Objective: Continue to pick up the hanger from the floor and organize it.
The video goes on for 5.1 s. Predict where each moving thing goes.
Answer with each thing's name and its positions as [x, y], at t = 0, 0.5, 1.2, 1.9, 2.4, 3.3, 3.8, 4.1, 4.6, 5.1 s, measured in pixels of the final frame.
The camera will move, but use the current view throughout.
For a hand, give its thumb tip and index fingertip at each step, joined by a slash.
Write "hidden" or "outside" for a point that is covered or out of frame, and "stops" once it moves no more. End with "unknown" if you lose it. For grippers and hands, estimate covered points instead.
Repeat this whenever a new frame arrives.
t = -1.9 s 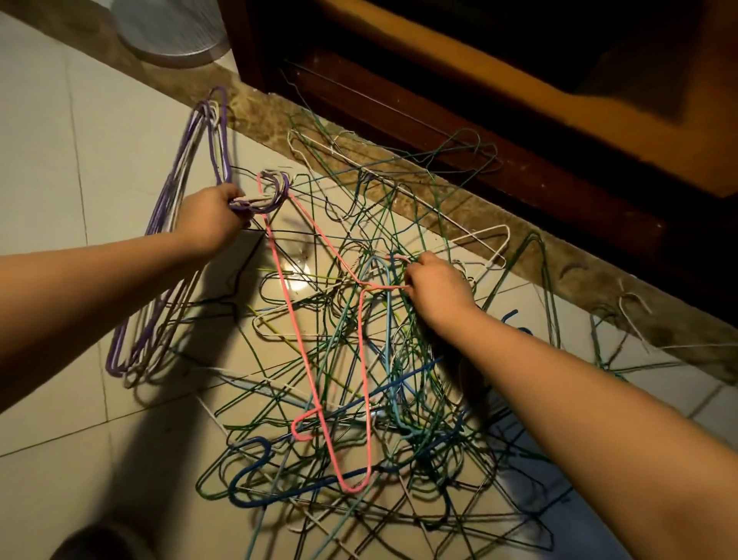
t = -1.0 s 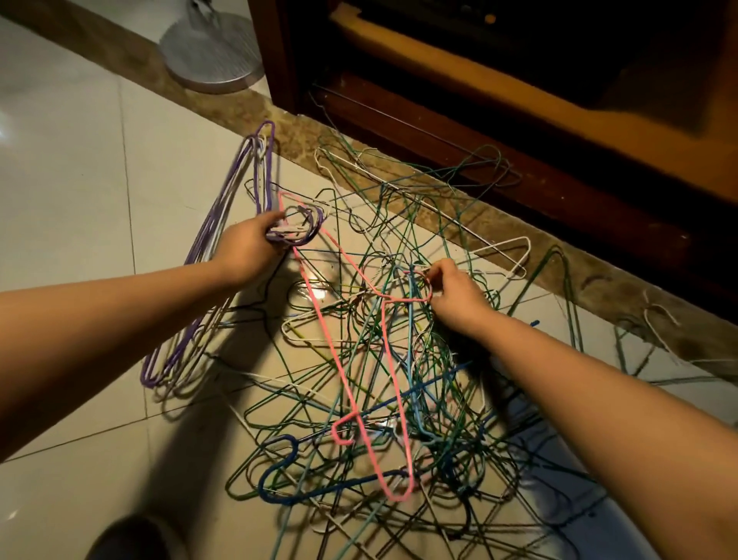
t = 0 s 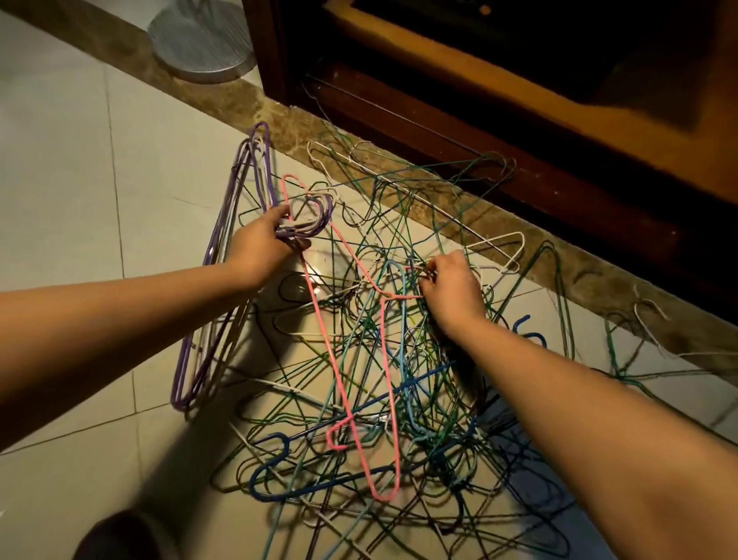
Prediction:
bunch of purple and white hangers: [233, 254] [209, 236] [240, 266] [243, 272] [234, 265] [249, 259] [259, 253] [272, 248] [248, 242] [251, 248]
pink plastic hanger: [352, 329] [355, 333] [336, 291] [324, 290] [314, 288] [320, 285] [321, 277] [348, 281] [326, 264] [327, 268]
left hand: [310, 238]/[288, 202] [271, 199]/[258, 183] [298, 225]/[299, 232] [315, 236]/[311, 231] [296, 236]/[298, 233] [314, 233]/[316, 226] [321, 230]/[324, 224] [330, 236]/[340, 223] [300, 215]/[305, 209] [304, 222]/[308, 218]
right hand: [424, 275]/[429, 264] [426, 271]/[430, 268] [415, 273]/[430, 267] [400, 301]/[420, 273] [405, 305]/[420, 278] [418, 288]/[413, 267] [408, 276]/[414, 277] [406, 266]/[407, 266] [413, 287]/[421, 256] [427, 281]/[427, 277]

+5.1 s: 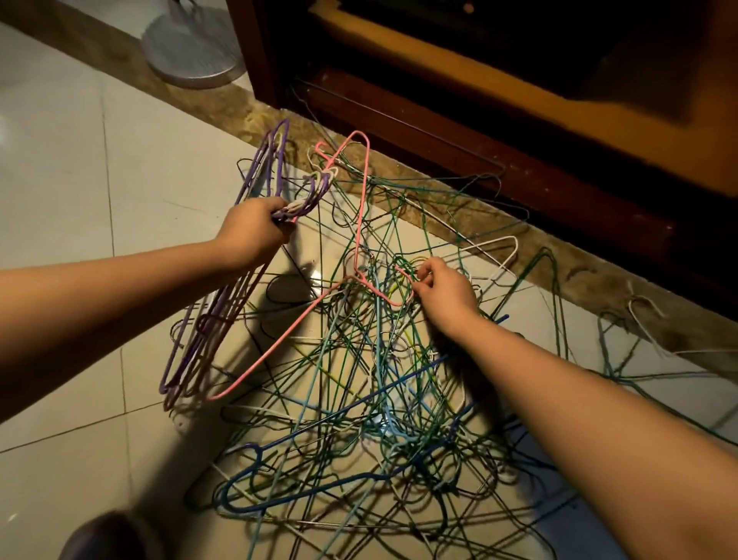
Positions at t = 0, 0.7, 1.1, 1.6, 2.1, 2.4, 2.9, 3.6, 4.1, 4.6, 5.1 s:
bunch of purple and white hangers: [236, 248] [256, 249] [265, 244] [269, 242] [251, 244] [249, 237] [225, 223] [137, 181] [180, 148] [140, 239] [60, 516]
pink plastic hanger: [314, 268] [321, 272] [330, 270] [332, 276] [317, 274] [307, 264] [276, 238] [249, 219] [260, 72] [143, 199] outside
left hand: [289, 222]/[293, 219] [312, 221]/[311, 218] [324, 219]/[324, 216] [324, 221]/[325, 214] [306, 216]/[311, 207] [299, 204]/[304, 190] [272, 183]/[282, 167] [191, 136]/[206, 128] [253, 113]/[278, 108] [232, 174]/[294, 123] [292, 372]/[298, 332]
right hand: [415, 280]/[416, 276] [431, 283]/[428, 285] [417, 272]/[429, 284] [416, 282]/[433, 284] [412, 283]/[420, 285] [403, 277]/[416, 277] [378, 267]/[386, 265] [381, 151]/[366, 176] outside/[342, 53] outside/[292, 102] [432, 151]/[355, 301]

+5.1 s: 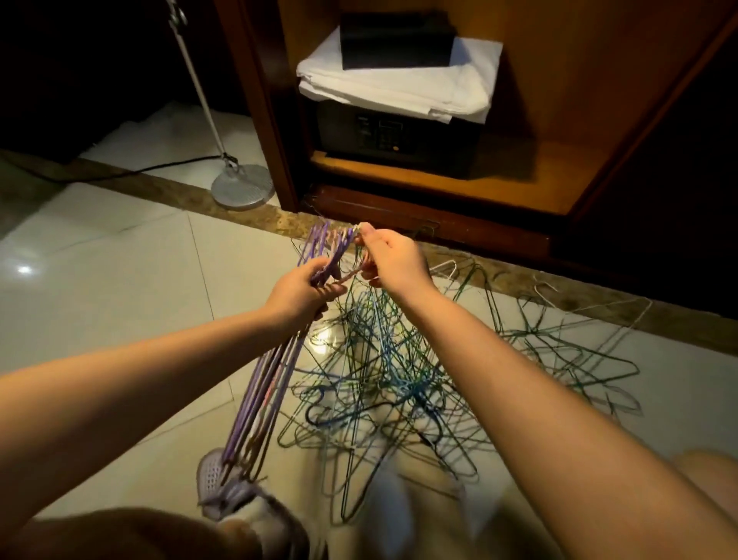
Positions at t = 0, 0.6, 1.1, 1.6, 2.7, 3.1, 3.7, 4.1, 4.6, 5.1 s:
bunch of purple and white hangers: [285, 335] [290, 339] [294, 357] [300, 366] [304, 357] stops
pink plastic hanger: [302, 329] [291, 344] [294, 357] [295, 361] [301, 353] stops
dark blue plastic hanger: [381, 387] [381, 387] [393, 375] [400, 374] [403, 358] [402, 354] [408, 349] stops
left hand: [344, 285]/[344, 274] [338, 313]/[347, 307] [333, 348]/[341, 337] [338, 371]/[348, 362] [341, 355]/[348, 340] [339, 352]/[345, 337] [336, 347]/[346, 333] [337, 348]/[350, 337] stops
right hand: [365, 221]/[358, 253] [437, 392]/[438, 390] [431, 417]/[436, 412] [416, 407]/[430, 396] [444, 404]/[444, 389] [440, 406]/[449, 405] [446, 397]/[448, 398] [441, 403]/[442, 397] [428, 401]/[440, 392] [435, 401]/[449, 384]

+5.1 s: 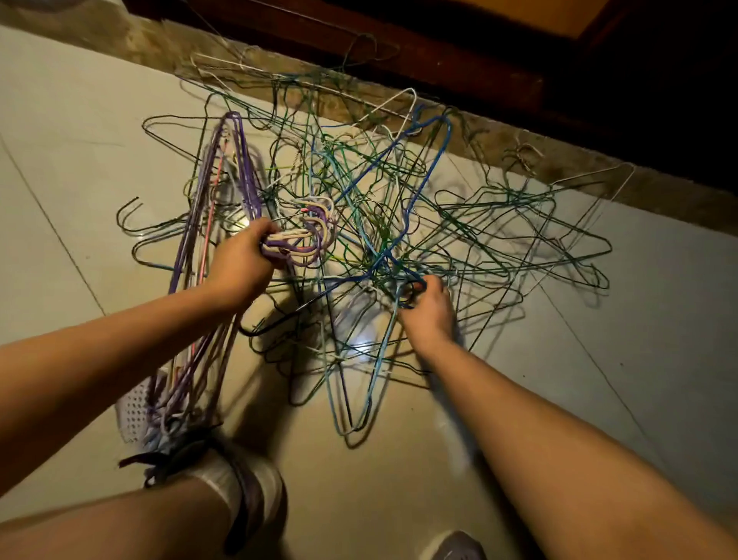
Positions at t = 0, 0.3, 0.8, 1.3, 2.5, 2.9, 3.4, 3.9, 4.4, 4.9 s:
bunch of purple and white hangers: [213, 263] [207, 266] [208, 267] [207, 261] [181, 258] [2, 177] outside [146, 185] [339, 241] [412, 288]
pink plastic hanger: [208, 256] [201, 258] [201, 261] [200, 255] [207, 242] [33, 149] [24, 43] [185, 169] [372, 215] [426, 278]
dark blue plastic hanger: [360, 237] [355, 248] [354, 233] [352, 222] [295, 202] [231, 37] outside [640, 166] [544, 195] [518, 293]
left hand: [271, 254]/[279, 230] [275, 254]/[279, 236] [273, 253]/[276, 230] [261, 247]/[268, 224] [228, 225]/[237, 202] [132, 96]/[96, 41] outside [269, 20]/outside [424, 135]/[465, 92] [536, 247]/[541, 192]
right hand: [401, 304]/[418, 281] [401, 302]/[423, 270] [393, 270]/[402, 259] [393, 260]/[395, 261] [409, 170]/[398, 181] outside/[428, 3] unknown

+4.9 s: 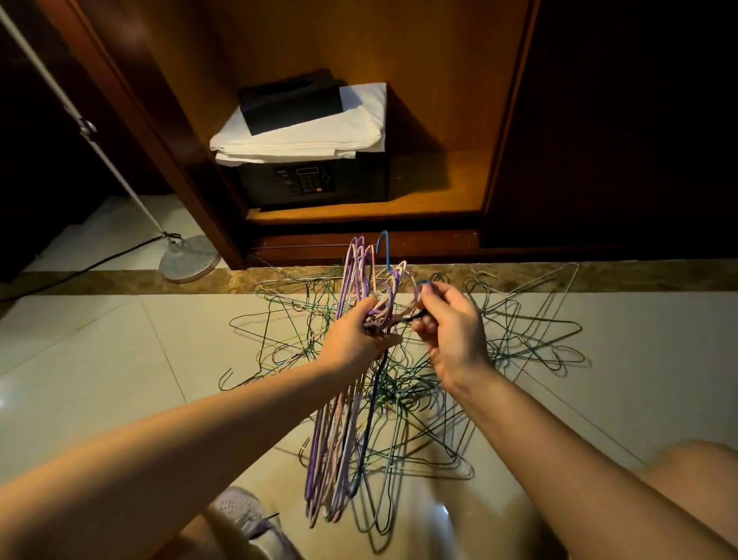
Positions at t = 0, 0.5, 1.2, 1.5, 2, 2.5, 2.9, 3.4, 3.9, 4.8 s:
bunch of purple and white hangers: [346, 369] [357, 379] [244, 353] [253, 381] [259, 389] [259, 389] [259, 389] [256, 390] [249, 394] [234, 368]
pink plastic hanger: [352, 364] [363, 373] [249, 351] [256, 379] [261, 387] [261, 388] [261, 388] [259, 389] [252, 391] [243, 363]
dark blue plastic hanger: [378, 358] [380, 356] [276, 346] [284, 355] [282, 367] [283, 369] [282, 368] [278, 368] [271, 370] [256, 342]
light blue plastic hanger: [378, 410] [378, 410] [378, 410] [378, 410] [366, 398] [368, 403] [371, 401] [353, 423] [348, 419] [359, 382]
left hand: [401, 338]/[396, 314] [385, 339]/[392, 318] [293, 336]/[299, 333] [284, 369]/[295, 354] [287, 380]/[298, 361] [298, 379]/[301, 367] [299, 376]/[299, 364] [295, 372]/[295, 362] [286, 373]/[288, 362] [274, 338]/[271, 324]
right hand: [423, 288]/[414, 286] [410, 286]/[404, 287] [381, 351]/[376, 352] [381, 400]/[390, 386] [395, 400]/[398, 377] [392, 391]/[399, 387] [391, 389]/[395, 386] [387, 400]/[379, 404] [386, 378]/[373, 391] [401, 333]/[389, 337]

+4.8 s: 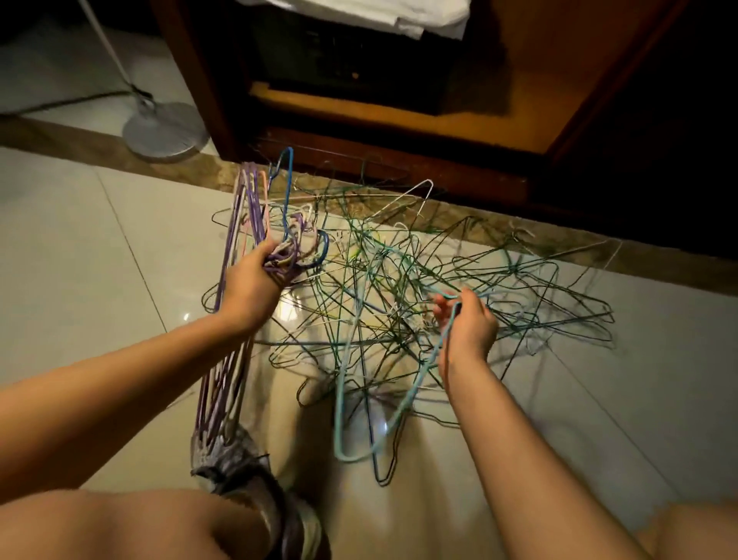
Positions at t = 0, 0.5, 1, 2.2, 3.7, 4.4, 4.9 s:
bunch of purple and white hangers: [240, 294] [253, 313] [258, 322] [254, 315] [295, 356] [383, 302] [504, 159]
pink plastic hanger: [251, 289] [262, 308] [268, 317] [267, 316] [305, 351] [388, 298] [512, 159]
dark blue plastic hanger: [271, 266] [279, 282] [285, 292] [275, 297] [314, 353] [396, 297] [545, 184]
light blue plastic hanger: [392, 335] [390, 350] [401, 356] [435, 326] [336, 338] [410, 289] [631, 92]
left hand: [296, 265]/[292, 244] [307, 282]/[305, 271] [308, 290]/[310, 277] [301, 262]/[299, 253] [339, 312]/[351, 286] [401, 271]/[400, 253] [533, 150]/[535, 108]
right hand: [458, 289]/[446, 292] [441, 340]/[431, 341] [449, 340]/[440, 339] [456, 267]/[464, 292] [334, 331]/[337, 294] [385, 291]/[401, 277] [561, 164]/[527, 196]

